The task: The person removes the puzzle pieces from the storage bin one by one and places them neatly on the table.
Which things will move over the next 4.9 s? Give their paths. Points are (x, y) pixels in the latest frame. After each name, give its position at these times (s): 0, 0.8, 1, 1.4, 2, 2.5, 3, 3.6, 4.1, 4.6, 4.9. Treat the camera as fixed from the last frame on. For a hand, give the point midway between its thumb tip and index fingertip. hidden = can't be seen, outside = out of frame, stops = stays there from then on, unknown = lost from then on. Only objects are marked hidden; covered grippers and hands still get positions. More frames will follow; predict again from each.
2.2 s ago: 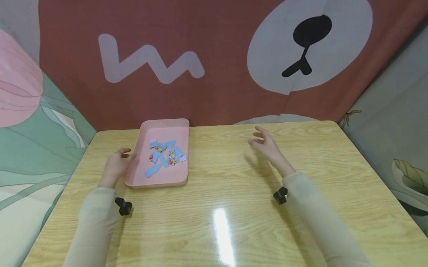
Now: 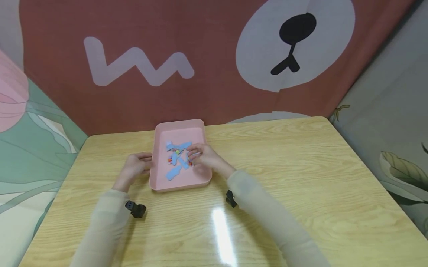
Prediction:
pink plastic tray: (181, 154) (191, 153) stops
tapered blue puzzle piece: (174, 173) (183, 173) (186, 172) (186, 173) (188, 172) (191, 166) (207, 143) (234, 133) (242, 137) stops
narrow blue puzzle piece: (184, 163) hidden hidden hidden hidden hidden (195, 163) stops
left hand: (155, 158) (165, 159) stops
right hand: (191, 156) (187, 165) (188, 169) (189, 172) (189, 173) (192, 163) (212, 140) (240, 131) (247, 136) stops

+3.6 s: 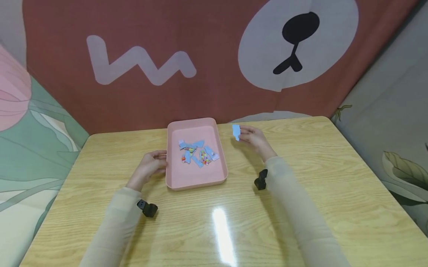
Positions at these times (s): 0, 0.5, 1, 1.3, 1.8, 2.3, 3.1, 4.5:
tapered blue puzzle piece: (236, 132) (244, 136) (246, 139) (246, 139) (245, 139) (245, 139) hidden (246, 140)
right hand: (241, 131) (249, 136) (250, 138) (250, 139) (250, 138) (251, 138) (236, 135) (197, 157)

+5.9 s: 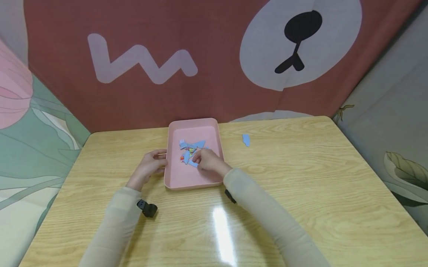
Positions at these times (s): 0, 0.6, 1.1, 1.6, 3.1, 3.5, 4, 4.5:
narrow blue puzzle piece: (193, 164) (192, 165) (199, 151) (218, 138) (257, 136) stops
right hand: (197, 166) (195, 167) (203, 152) (222, 139) (261, 137) (263, 138) stops

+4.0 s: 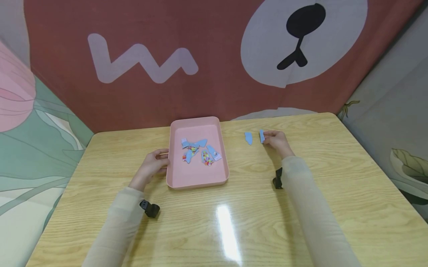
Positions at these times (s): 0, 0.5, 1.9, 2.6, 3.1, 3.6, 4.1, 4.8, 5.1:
right hand: (265, 137) (265, 138) (217, 139) (205, 151) (205, 154) (206, 157) (206, 156) (203, 155) (204, 153)

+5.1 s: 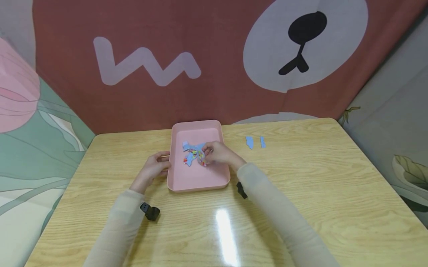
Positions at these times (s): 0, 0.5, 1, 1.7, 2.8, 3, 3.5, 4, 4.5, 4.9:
multicolored patterned puzzle piece: (201, 157) (211, 146) (227, 138) (255, 134) (274, 137) (275, 138) stops
right hand: (205, 156) (214, 143) (232, 137) (259, 134) (280, 138) (280, 139) (280, 141) (280, 142) (278, 137) (249, 132)

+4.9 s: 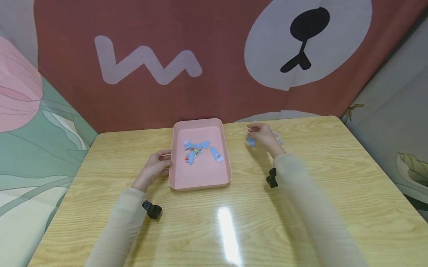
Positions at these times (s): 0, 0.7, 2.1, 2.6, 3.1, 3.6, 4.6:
blue puzzle piece with lilac tip: (217, 154) (217, 154) (215, 154) (211, 156) (208, 158) (208, 159) (237, 136)
right hand: (250, 130) (217, 141) (216, 152) (213, 155) (213, 158) (211, 158) (241, 136)

